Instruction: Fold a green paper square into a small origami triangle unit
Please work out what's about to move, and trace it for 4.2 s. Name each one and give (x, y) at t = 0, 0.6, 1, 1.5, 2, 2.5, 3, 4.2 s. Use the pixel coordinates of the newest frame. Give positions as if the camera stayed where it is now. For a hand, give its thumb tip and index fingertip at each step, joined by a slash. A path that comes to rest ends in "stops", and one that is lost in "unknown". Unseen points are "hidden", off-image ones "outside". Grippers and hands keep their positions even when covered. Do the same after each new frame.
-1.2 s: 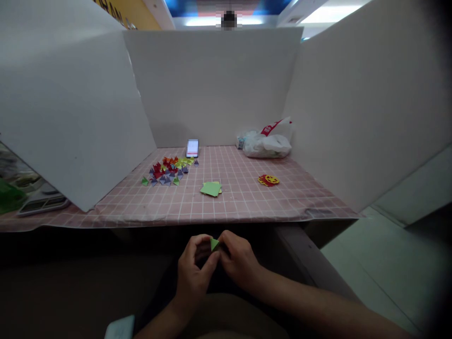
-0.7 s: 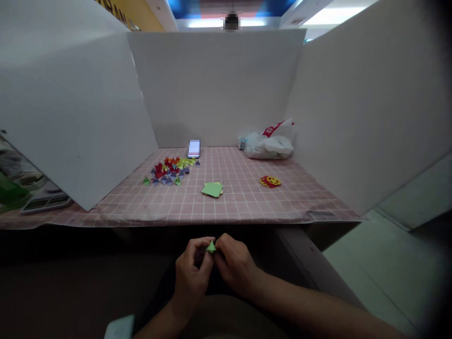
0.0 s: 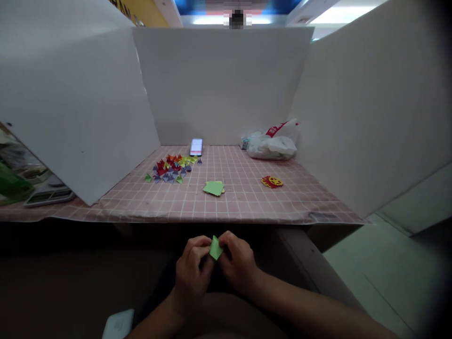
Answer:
small folded green paper: (215, 248) (211, 263) (211, 265) (211, 262) (210, 256) (209, 243) (207, 242) (208, 257)
left hand: (210, 252)/(212, 251) (210, 249)/(213, 253) (210, 250)/(210, 259) (207, 248)/(206, 257) (206, 246)/(206, 254) (203, 244)/(203, 246) (200, 246)/(200, 245) (208, 250)/(210, 256)
right hand: (223, 247)/(220, 251) (216, 260)/(212, 267) (218, 260)/(210, 258) (217, 255)/(214, 259) (217, 250)/(215, 254) (217, 236)/(217, 231) (215, 242)/(215, 243) (211, 252)/(214, 253)

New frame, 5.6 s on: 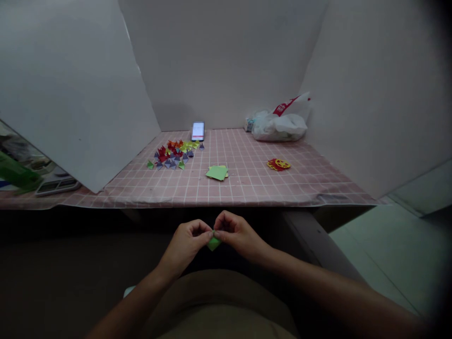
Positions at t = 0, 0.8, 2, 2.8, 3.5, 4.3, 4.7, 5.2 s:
small folded green paper: (213, 241) (210, 236) (211, 236) (213, 238) (215, 228) stops
left hand: (216, 233)/(214, 237) (210, 226)/(209, 232) (209, 226)/(208, 233) (213, 227)/(213, 235) (212, 230)/(211, 229) (210, 230)/(210, 227) (210, 229)/(211, 229) (211, 231)/(214, 230)

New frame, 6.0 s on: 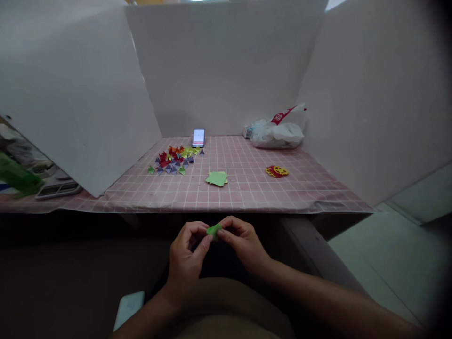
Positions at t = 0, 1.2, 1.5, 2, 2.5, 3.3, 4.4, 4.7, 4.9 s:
left hand: (209, 235)/(207, 234) (213, 235)/(211, 231) (215, 236)/(211, 240) (218, 235)/(212, 248) (219, 234)/(214, 246) (216, 231)/(213, 243) (214, 229)/(213, 236) (212, 227)/(210, 236) (209, 225)/(208, 234)

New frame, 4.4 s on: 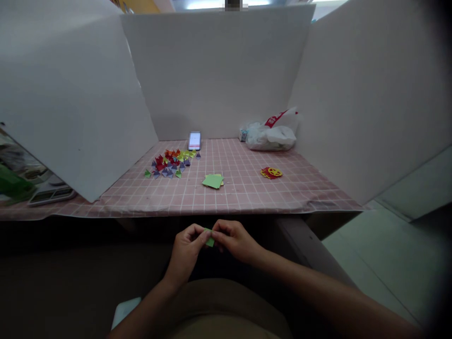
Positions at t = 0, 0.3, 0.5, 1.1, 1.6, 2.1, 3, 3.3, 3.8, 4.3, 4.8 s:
left hand: (210, 230)/(209, 238) (208, 229)/(207, 238) (205, 227)/(204, 236) (205, 228)/(206, 233) (204, 229)/(205, 235) (207, 231)/(206, 225) (207, 231)/(206, 225) (207, 231)/(206, 225) (210, 233)/(208, 232) stops
right hand: (209, 232)/(215, 240) (208, 234)/(215, 240) (209, 231)/(214, 236) (210, 232)/(215, 240) (212, 231)/(215, 229) (213, 230)/(213, 229) (213, 231)/(213, 229) (213, 229)/(213, 229) (212, 232)/(212, 230) (211, 239)/(209, 231) (211, 238)/(209, 233)

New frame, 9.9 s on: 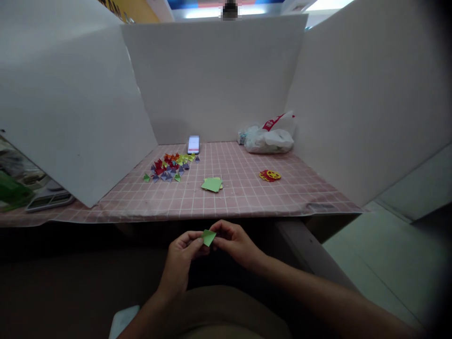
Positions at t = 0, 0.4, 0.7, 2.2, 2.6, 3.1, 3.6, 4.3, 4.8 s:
left hand: (205, 238)/(207, 236) (210, 241)/(208, 233) (207, 239)/(206, 236) (207, 237)/(207, 234) (206, 236)/(207, 237) (209, 238)/(209, 237) (210, 239)/(209, 242) (206, 236)/(204, 246) (209, 236)/(207, 245)
right hand: (211, 242)/(210, 236) (211, 237)/(213, 236) (210, 239)/(212, 238) (215, 234)/(216, 238) (214, 235)/(215, 235) (213, 233)/(214, 239) (212, 231)/(215, 242) (211, 234)/(212, 243) (210, 241)/(212, 248)

